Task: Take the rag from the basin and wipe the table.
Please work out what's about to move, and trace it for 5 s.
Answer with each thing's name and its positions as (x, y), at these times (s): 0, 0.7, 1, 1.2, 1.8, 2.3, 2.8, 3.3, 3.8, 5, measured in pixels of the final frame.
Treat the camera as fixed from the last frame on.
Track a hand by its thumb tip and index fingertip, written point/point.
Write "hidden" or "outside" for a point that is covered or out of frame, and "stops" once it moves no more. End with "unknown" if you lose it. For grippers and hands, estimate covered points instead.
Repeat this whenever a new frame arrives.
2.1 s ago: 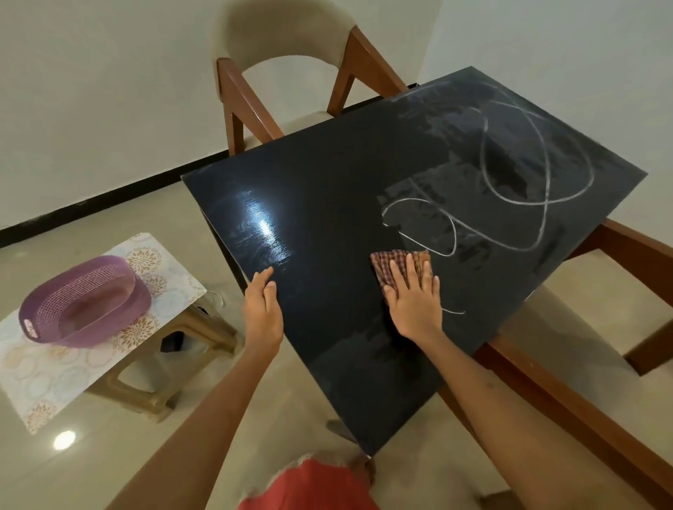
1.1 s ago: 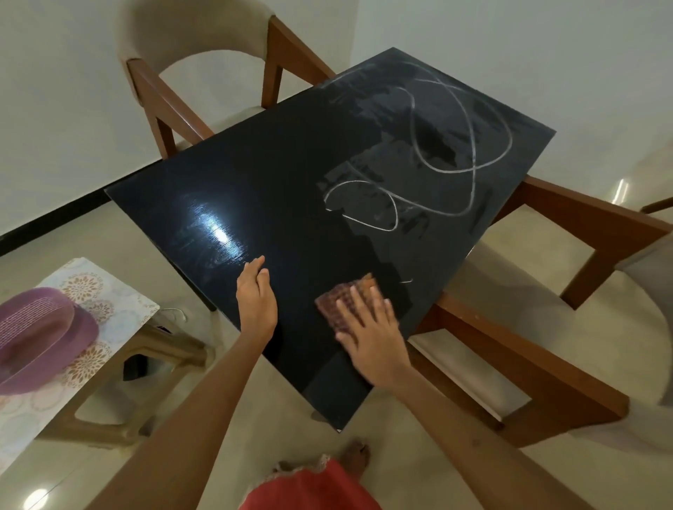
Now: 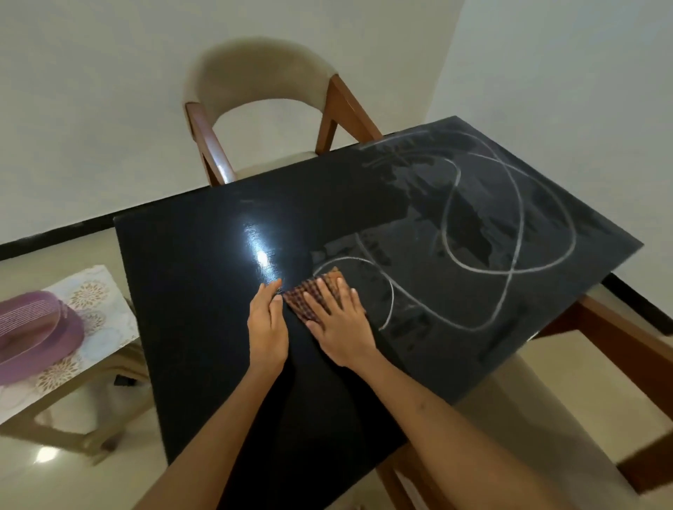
checkered maroon rag: (317, 298) (375, 229) (359, 267) (431, 246) (380, 313) (456, 294) (466, 333) (486, 346) (496, 452) outside
left hand: (273, 297)/(278, 280) (300, 280)/(301, 266) (318, 279)/(319, 265) (323, 281)/(326, 266) (342, 291)/(347, 276) (362, 293)/(366, 280) (390, 295)/(396, 282) (403, 307)/(406, 293) (466, 368)/(471, 349) outside
right hand: (311, 324)/(311, 300) (365, 242)/(367, 226) (366, 290)/(355, 271) (424, 256)/(426, 237) (384, 341)/(373, 311) (444, 310)/(446, 286) (464, 359)/(459, 328) (467, 364)/(481, 337) (509, 452)/(496, 439) outside

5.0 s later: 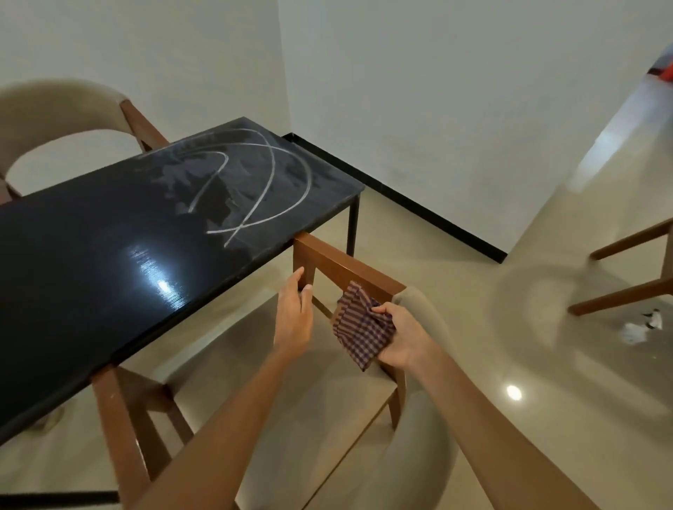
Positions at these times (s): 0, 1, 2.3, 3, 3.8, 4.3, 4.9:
checkered maroon rag: (362, 326) (362, 198) (243, 127) (160, 168) (149, 160) (161, 145) (202, 155)
left hand: (308, 282)/(300, 266) (326, 198)/(313, 196) (235, 161)/(225, 169) (193, 174)/(187, 178) (193, 175)/(181, 175) (193, 172)/(181, 171) (221, 165)/(210, 167)
right hand: (369, 314)/(360, 313) (364, 170)/(352, 181) (235, 113)/(231, 127) (178, 174)/(162, 181) (163, 168)/(143, 171) (169, 152)/(151, 152) (221, 160)/(206, 166)

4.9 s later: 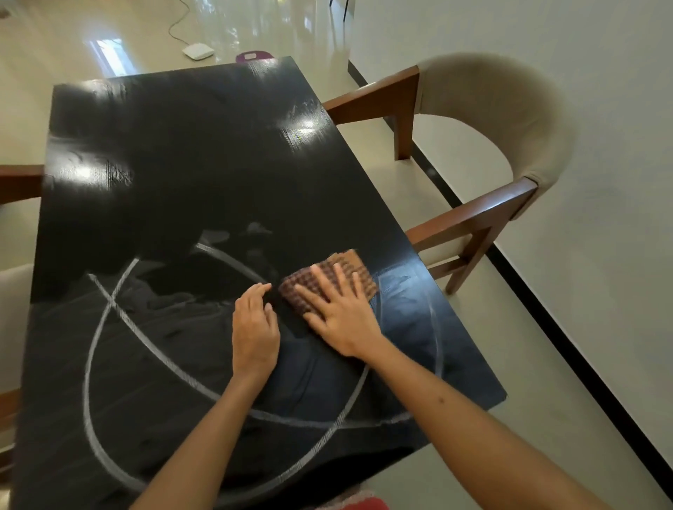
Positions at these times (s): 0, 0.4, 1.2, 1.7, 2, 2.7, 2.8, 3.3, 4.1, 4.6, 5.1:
checkered maroon rag: (328, 284) (413, 273) (444, 317) (375, 386) (480, 368) (348, 432) (337, 405) (256, 252) (204, 252) (154, 302) (285, 299)
left hand: (267, 306)/(267, 286) (278, 317)/(273, 299) (273, 344)/(270, 324) (275, 352)/(269, 326) (276, 350)/(274, 322) (198, 360)/(202, 334) (181, 363)/(184, 337) (140, 341)/(135, 320) (117, 353)/(114, 336) (80, 382)/(71, 356) (82, 396)/(73, 369)
right hand: (308, 314)/(301, 286) (391, 279)/(400, 257) (424, 321)/(435, 296) (349, 418)/(344, 379) (458, 371)/(467, 343) (328, 454)/(326, 421) (320, 415)/(319, 387) (243, 257)/(246, 234) (186, 267)/(189, 242) (130, 326)/(136, 293) (262, 311)/(277, 282)

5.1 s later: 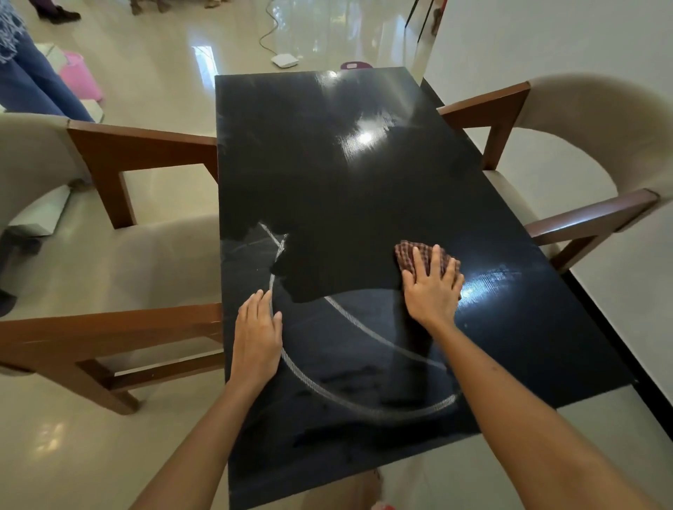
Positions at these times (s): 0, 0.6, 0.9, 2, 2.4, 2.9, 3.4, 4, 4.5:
checkered maroon rag: (427, 265) (336, 309) (452, 315) (406, 403) (240, 455) (314, 363) (250, 336) (238, 283) (290, 245)
left hand: (276, 312)/(264, 292) (279, 325)/(267, 304) (285, 328)/(273, 307) (264, 339)/(251, 318) (234, 336)/(222, 315) (208, 339)/(201, 321) (206, 300)/(201, 285) (203, 269)/(199, 258) (203, 255)/(198, 244)
right hand: (407, 271)/(417, 251) (324, 327)/(324, 295) (431, 322)/(444, 298) (377, 420)/(393, 386) (203, 509)/(212, 446) (284, 369)/(309, 336) (222, 352)/(228, 319) (206, 300)/(217, 270) (263, 245)/(285, 225)

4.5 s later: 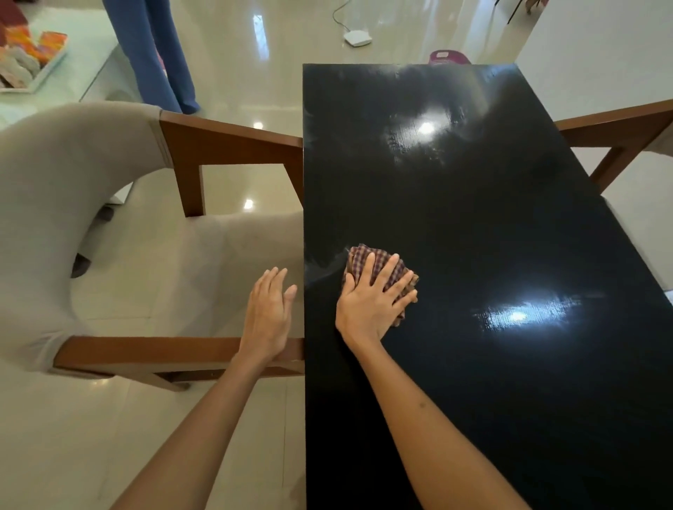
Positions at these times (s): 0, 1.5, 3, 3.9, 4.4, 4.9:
checkered maroon rag: (380, 280) (485, 504) outside outside outside (601, 20)
left hand: (291, 286)/(283, 268) (517, 503)/(518, 481) outside outside outside (609, 12)/(599, 16)
right hand: (351, 277)/(375, 255) (566, 489)/(486, 471) outside outside outside outside

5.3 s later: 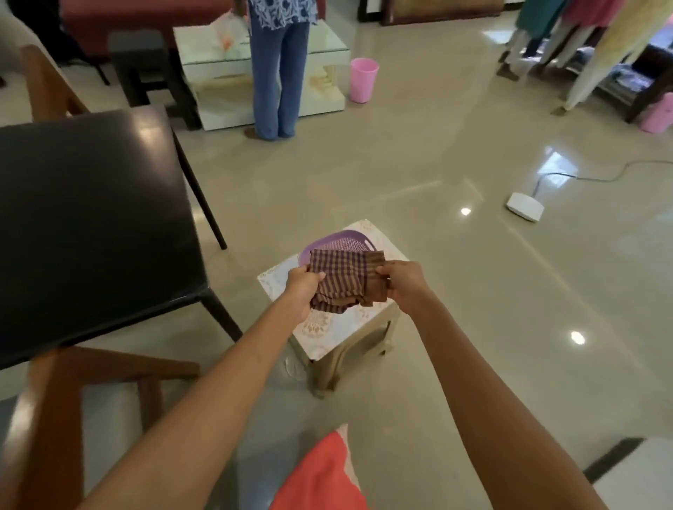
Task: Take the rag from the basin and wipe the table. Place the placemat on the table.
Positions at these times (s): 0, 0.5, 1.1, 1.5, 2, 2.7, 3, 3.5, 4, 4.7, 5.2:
checkered maroon rag: (347, 280) (338, 249) (339, 263) (334, 267) (334, 267) (345, 260) (344, 264) (354, 277) hidden hidden hidden
purple plastic basin: (338, 246) (338, 246) (338, 246) (338, 246) (337, 258) (342, 256) (342, 259) (358, 278) hidden hidden hidden
white floral placemat: (336, 294) (336, 294) (336, 294) (336, 294) (342, 281) (362, 242) (364, 175) (343, 202) (345, 279) (346, 285) (353, 281)
left hand: (319, 275)/(327, 269) (319, 254)/(317, 240) (324, 260)/(319, 256) (329, 276)/(322, 276) (345, 281)/(339, 283) (360, 278)/(352, 276) (365, 281)/(348, 281) (355, 288)/(354, 293) (357, 308)/(358, 324) (376, 283)/(374, 314) (350, 248)/(336, 263)
right hand: (380, 275)/(375, 269) (366, 231)/(355, 231) (356, 235)/(349, 238) (375, 227)/(373, 226) (389, 260)/(392, 254) (404, 215)/(400, 215) (409, 171)/(410, 169) (403, 187)/(398, 181) (409, 252)/(404, 254) (370, 199)/(374, 198) (335, 226)/(321, 222)

